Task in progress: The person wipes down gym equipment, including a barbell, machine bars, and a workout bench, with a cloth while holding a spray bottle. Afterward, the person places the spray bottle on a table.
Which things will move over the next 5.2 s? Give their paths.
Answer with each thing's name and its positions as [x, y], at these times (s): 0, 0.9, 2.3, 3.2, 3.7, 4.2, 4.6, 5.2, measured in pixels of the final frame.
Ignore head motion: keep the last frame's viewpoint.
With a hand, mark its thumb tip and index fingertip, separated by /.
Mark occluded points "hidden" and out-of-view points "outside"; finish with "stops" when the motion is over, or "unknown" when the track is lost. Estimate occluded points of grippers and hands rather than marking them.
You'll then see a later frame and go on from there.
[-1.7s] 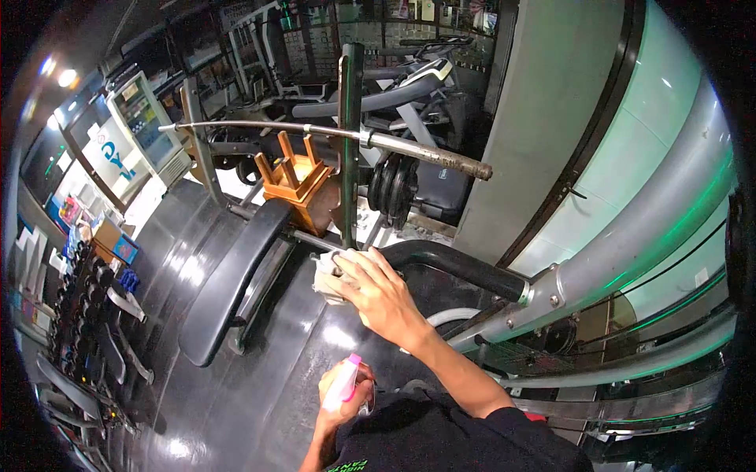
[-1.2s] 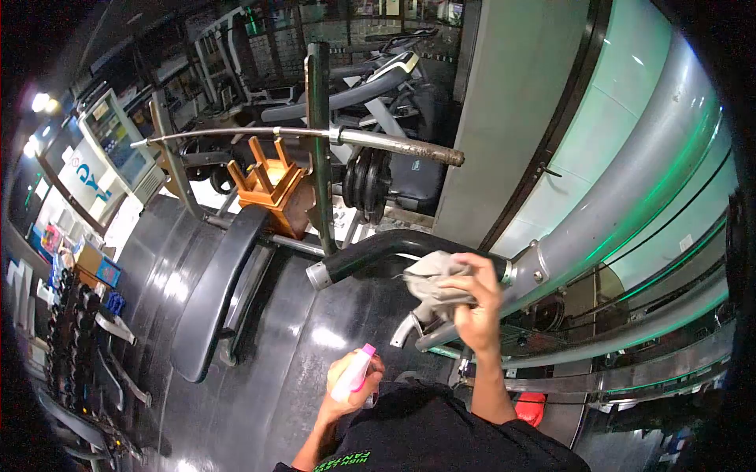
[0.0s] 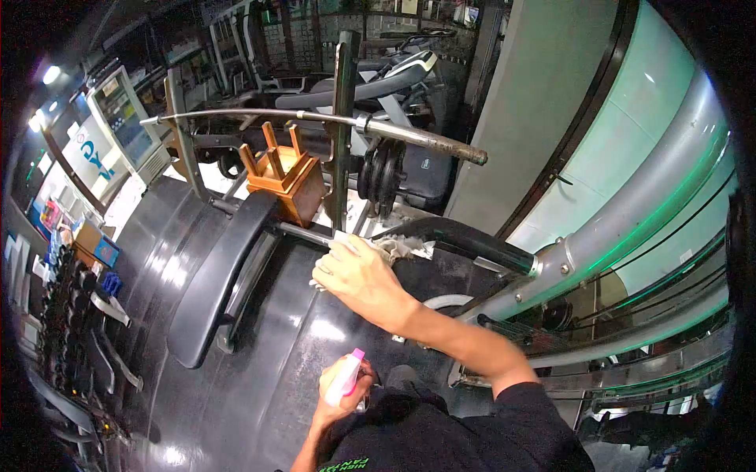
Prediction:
spray bottle with pink nozzle: [346, 379] [357, 386] [539, 395] [594, 363] [572, 379] [552, 392] [551, 390] [554, 398]
beige cleaning cloth: [369, 253] [409, 322] [582, 341] [587, 321] [633, 221] [612, 241] [680, 199] [676, 202]
left hand: [368, 374]/[369, 366] [381, 386]/[382, 374] [556, 386]/[552, 366] [608, 348]/[606, 345] [588, 368]/[586, 361] [571, 378]/[565, 374] [568, 381]/[563, 375] [570, 391]/[568, 381]
right hand: [325, 277]/[320, 269] [429, 302]/[416, 299] [594, 334]/[581, 322] [609, 312]/[594, 295] [614, 244]/[632, 225] [592, 259]/[614, 235] [657, 216]/[690, 194] [684, 200]/[678, 176]

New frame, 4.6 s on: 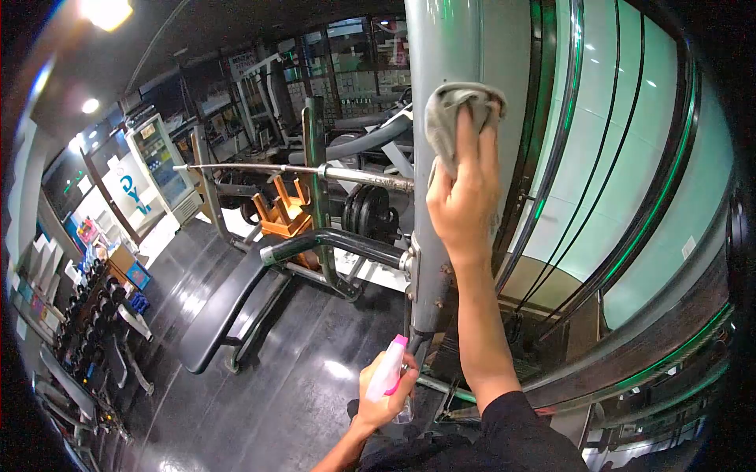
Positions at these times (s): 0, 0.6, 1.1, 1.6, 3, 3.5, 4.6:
spray bottle with pink nozzle: [390, 372] [392, 382] [401, 374] [400, 373] [384, 378] [394, 377] [379, 404]
beige cleaning cloth: [461, 118] [484, 128] [445, 236] [449, 34] [367, 250] [448, 162] [442, 350]
left hand: [416, 368]/[411, 361] [419, 381]/[417, 368] [427, 374]/[424, 361] [427, 374]/[425, 361] [408, 379]/[406, 365] [418, 377]/[417, 365] [399, 399]/[390, 388]
right hand: [441, 154]/[459, 102] [479, 117]/[482, 101] [432, 259]/[436, 237] [435, 78]/[439, 31] [394, 239]/[373, 239] [431, 193]/[448, 146] [439, 358]/[449, 342]

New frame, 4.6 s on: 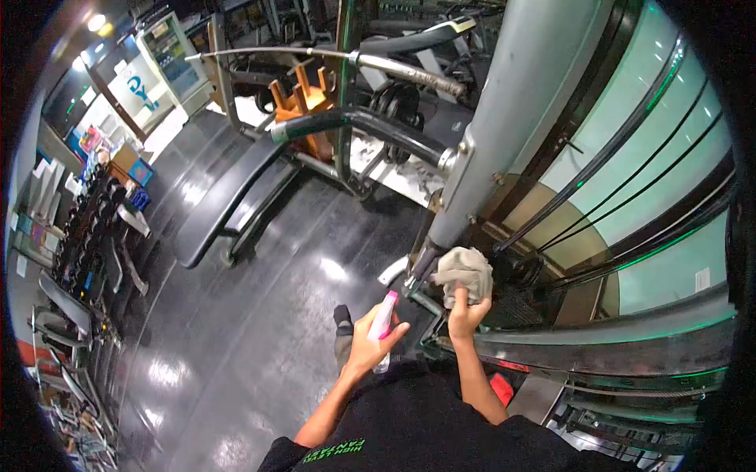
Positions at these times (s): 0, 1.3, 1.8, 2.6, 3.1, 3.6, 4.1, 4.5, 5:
beige cleaning cloth: [463, 274] [413, 268] [420, 268] [409, 300] [416, 272] [435, 270] [438, 254] [419, 277] [419, 271]
left hand: [406, 321]/[398, 305] [405, 311]/[402, 302] [405, 321]/[402, 311] [404, 331]/[402, 320] [405, 327]/[403, 314] [402, 328]/[400, 316] [405, 322]/[403, 310] [401, 330]/[400, 318] [391, 330]/[390, 317]
right hand: [459, 282]/[472, 266] [413, 284]/[411, 263] [421, 286]/[419, 268] [419, 311]/[412, 293] [416, 292]/[418, 273] [441, 261]/[439, 255] [435, 267]/[440, 252] [421, 292]/[417, 279] [415, 279]/[412, 263]

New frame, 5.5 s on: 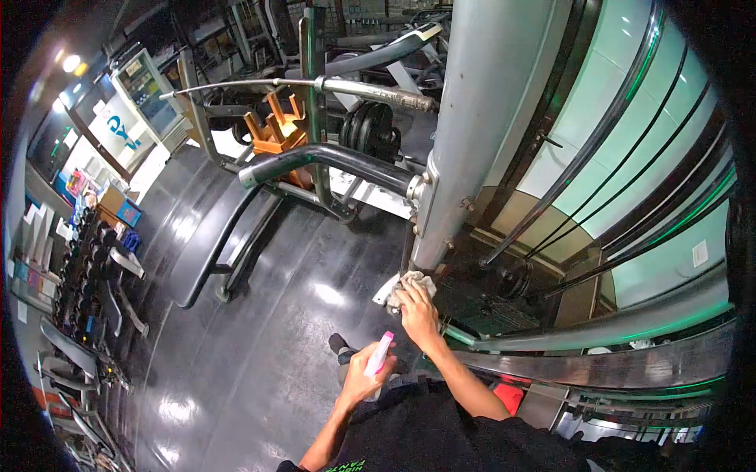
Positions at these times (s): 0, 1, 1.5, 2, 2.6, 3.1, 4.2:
beige cleaning cloth: [412, 289] [418, 325] [408, 322] [396, 301] [397, 308] [458, 232] [486, 227]
left hand: [393, 356]/[392, 344] [387, 356]/[384, 344] [387, 352]/[383, 342] [382, 348]/[379, 337] [381, 349]/[378, 340] [387, 356]/[383, 347] [393, 357]/[390, 344]
right hand: [404, 302]/[399, 288] [429, 319]/[428, 310] [416, 310]/[419, 302] [393, 312]/[387, 303] [413, 314]/[409, 301] [446, 249]/[458, 231] [492, 229]/[502, 213]

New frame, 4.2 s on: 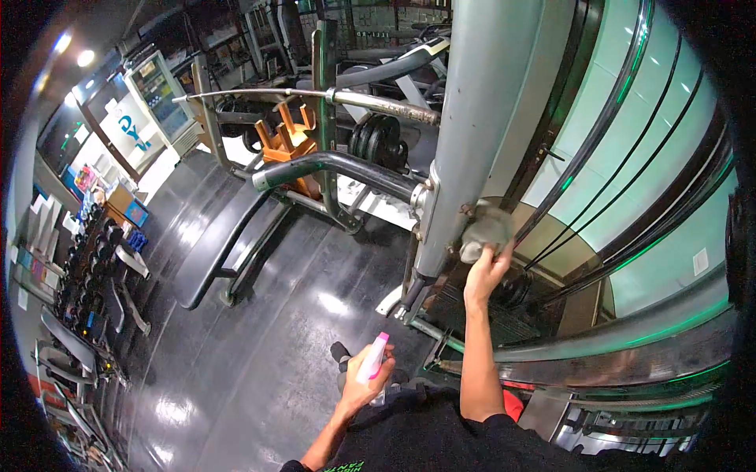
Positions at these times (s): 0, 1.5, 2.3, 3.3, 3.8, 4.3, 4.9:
spray bottle with pink nozzle: [374, 361] [361, 369] [354, 366] [310, 360] [248, 340] [204, 318] [179, 262]
beige cleaning cloth: [486, 234] [473, 230] [472, 239] [392, 308] [326, 300] [254, 290] [226, 248]
left hand: [393, 357]/[391, 344] [377, 362]/[374, 352] [369, 359]/[366, 350] [321, 349]/[315, 339] [256, 327]/[249, 316] [215, 314]/[207, 301] [181, 251]/[178, 247]
right hand: [491, 235]/[501, 220] [468, 233]/[477, 217] [478, 250]/[491, 228] [407, 296]/[398, 284] [340, 282]/[326, 278] [265, 273]/[254, 274] [234, 233]/[226, 234]

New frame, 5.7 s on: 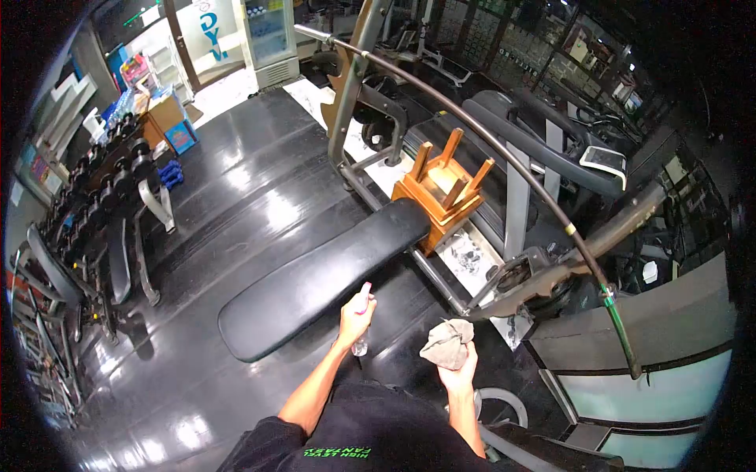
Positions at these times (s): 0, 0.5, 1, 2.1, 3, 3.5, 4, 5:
spray bottle with pink nozzle: [360, 316] [364, 250] [358, 254] [286, 355] [205, 376] [206, 366] [255, 334] [332, 237]
beige cleaning cloth: [446, 343] [429, 271] [427, 272] [391, 359] [305, 370] [298, 381] [341, 365] [420, 268]
left hand: [374, 299]/[372, 292] [379, 234]/[377, 237] [373, 241]/[370, 244] [297, 333]/[294, 335] [210, 363]/[211, 363] [215, 358]/[216, 355] [271, 328]/[273, 321] [340, 228]/[340, 223]
right hand: [467, 334]/[457, 323] [449, 266]/[440, 256] [447, 266]/[437, 257] [411, 350]/[402, 338] [323, 364]/[317, 351] [316, 379]/[310, 363] [363, 370]/[358, 353] [438, 264]/[430, 254]

